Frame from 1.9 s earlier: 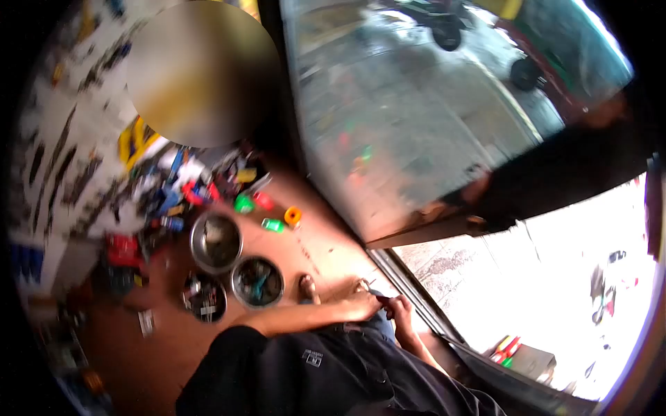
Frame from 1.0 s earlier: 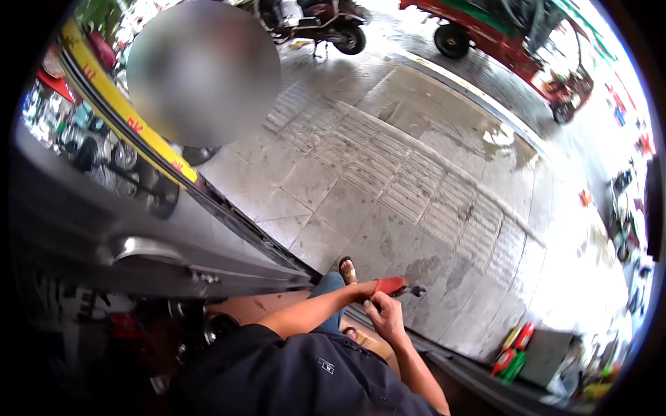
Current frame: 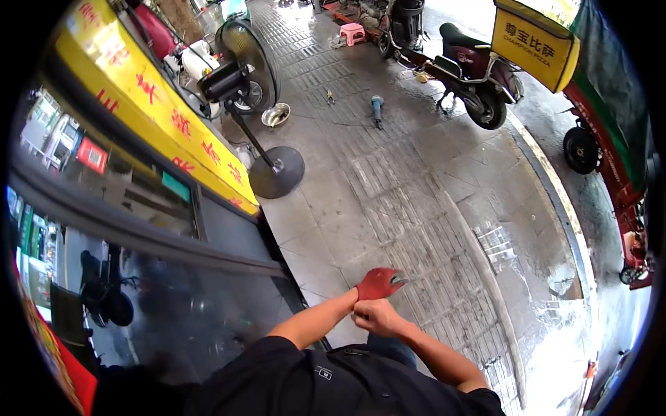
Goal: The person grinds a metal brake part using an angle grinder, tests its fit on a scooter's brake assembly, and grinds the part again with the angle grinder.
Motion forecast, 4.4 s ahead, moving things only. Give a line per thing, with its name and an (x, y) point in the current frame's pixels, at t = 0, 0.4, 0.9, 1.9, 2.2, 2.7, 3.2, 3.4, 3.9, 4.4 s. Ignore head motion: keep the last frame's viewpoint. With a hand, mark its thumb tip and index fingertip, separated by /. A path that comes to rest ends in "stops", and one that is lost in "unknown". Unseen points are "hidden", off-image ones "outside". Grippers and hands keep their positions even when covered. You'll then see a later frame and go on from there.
black metal brake bracket with pins: hidden hidden hidden (422, 50) (422, 50) (422, 50) (419, 52) (413, 51) (352, 82) (343, 96)
left hand: (404, 285)/(402, 271) (376, 209)/(378, 202) (366, 141)/(367, 149) (368, 53)/(372, 57) (340, 56)/(346, 59) (343, 63)/(344, 62) (345, 60)/(350, 59) (350, 58)/(354, 55) (351, 83)/(353, 81) (337, 96)/(336, 94)
right hand: (356, 318)/(362, 316) (340, 200)/(345, 196) (339, 108)/(344, 110) (382, 61)/(384, 64) (383, 67)/(386, 71) (416, 52)/(420, 53) (419, 52)/(421, 51) (412, 50)/(414, 50) (355, 82)/(354, 84) (374, 107)/(383, 109)

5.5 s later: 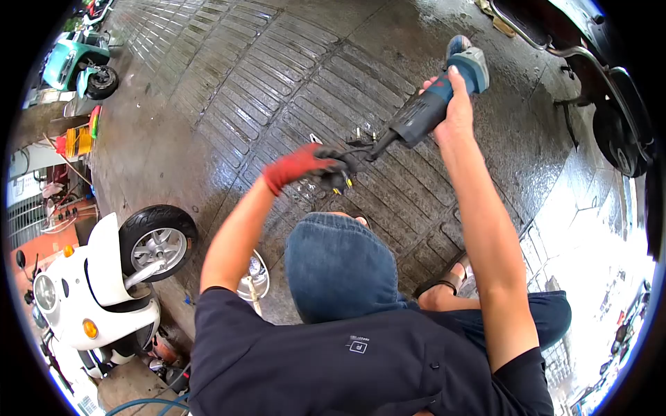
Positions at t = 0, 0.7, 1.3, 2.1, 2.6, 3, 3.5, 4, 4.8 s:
blue angle grinder: (437, 97) (472, 104) hidden (569, 84) (529, 99) (469, 144) (437, 178) (423, 168) (422, 165)
left hand: (343, 168)/(350, 172) (361, 166)/(360, 133) (464, 26)/(476, 57) (453, 119)/(452, 87) (464, 131)/(450, 96) (430, 212)/(429, 175) (327, 189)/(339, 184) (242, 264)/(255, 252) (335, 215)/(337, 214)
right hand: (448, 70)/(442, 77) (487, 87)/(466, 82) (553, 11)/(542, 7) (465, 40)/(488, 37) (496, 54)/(489, 49) (459, 148)/(457, 144) (448, 169)/(445, 168) (435, 162)/(438, 159) (429, 159)/(433, 154)

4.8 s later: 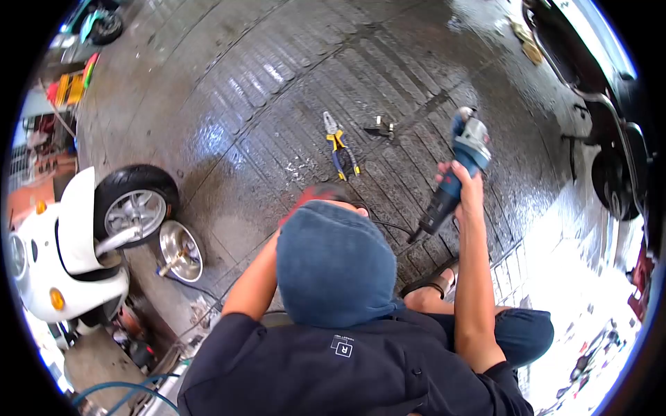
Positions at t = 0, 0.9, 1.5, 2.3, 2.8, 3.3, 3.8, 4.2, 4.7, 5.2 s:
blue angle grinder: (458, 170) (461, 159) (465, 161) (459, 177) (437, 182) (421, 167) (414, 165) stops
black metal brake bracket with pins: (380, 128) (380, 128) (380, 128) (380, 128) (386, 142) stops
left hand: (343, 203)/(345, 202) (417, 211)/(425, 210) (424, 206)/(430, 212) (364, 138)/(359, 111) (386, 159)/(378, 141) (378, 155)/(376, 136) (381, 155)/(376, 137) (380, 154)/(377, 138) stops
right hand: (454, 163)/(456, 159) (458, 145)/(464, 145) (462, 147)/(471, 147) (452, 167)/(466, 171) (425, 186)/(447, 177) (411, 178)/(431, 167) (405, 176)/(425, 166) (406, 176)/(426, 165) (408, 168)/(431, 158) (409, 172)/(430, 160)

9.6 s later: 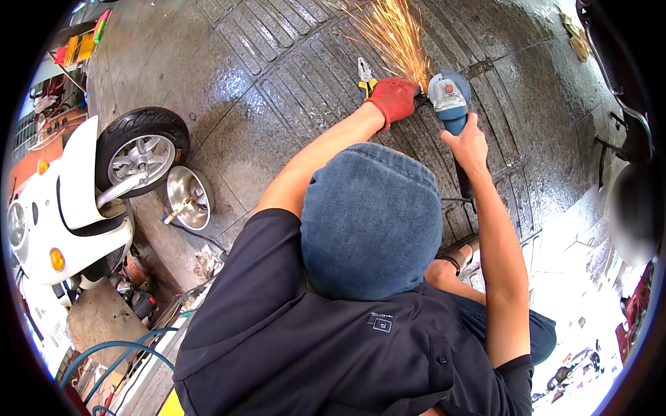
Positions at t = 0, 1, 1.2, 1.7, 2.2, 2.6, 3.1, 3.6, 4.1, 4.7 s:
blue angle grinder: (455, 122) (452, 120) (452, 120) (454, 120) (475, 131) (473, 140) (456, 129) (456, 134) stops
black metal brake bracket with pins: (421, 99) (421, 99) (420, 99) (422, 97) (419, 94) (418, 98) (422, 104) (416, 109) (418, 109) (422, 115)
left hand: (411, 97)/(414, 90) (411, 98)/(413, 92) (411, 99)/(412, 93) (412, 103)/(414, 89) (409, 101)/(407, 85) (408, 110)/(406, 91) (419, 118)/(415, 95) (413, 119)/(410, 98) (415, 119)/(414, 101) (418, 125)/(414, 113)
right hand: (444, 131)/(468, 121) (444, 131)/(467, 120) (443, 131)/(467, 119) (445, 130)/(468, 119) (463, 128)/(485, 125) (461, 137)/(482, 136) (448, 140)/(468, 132) (447, 143)/(468, 137) stops

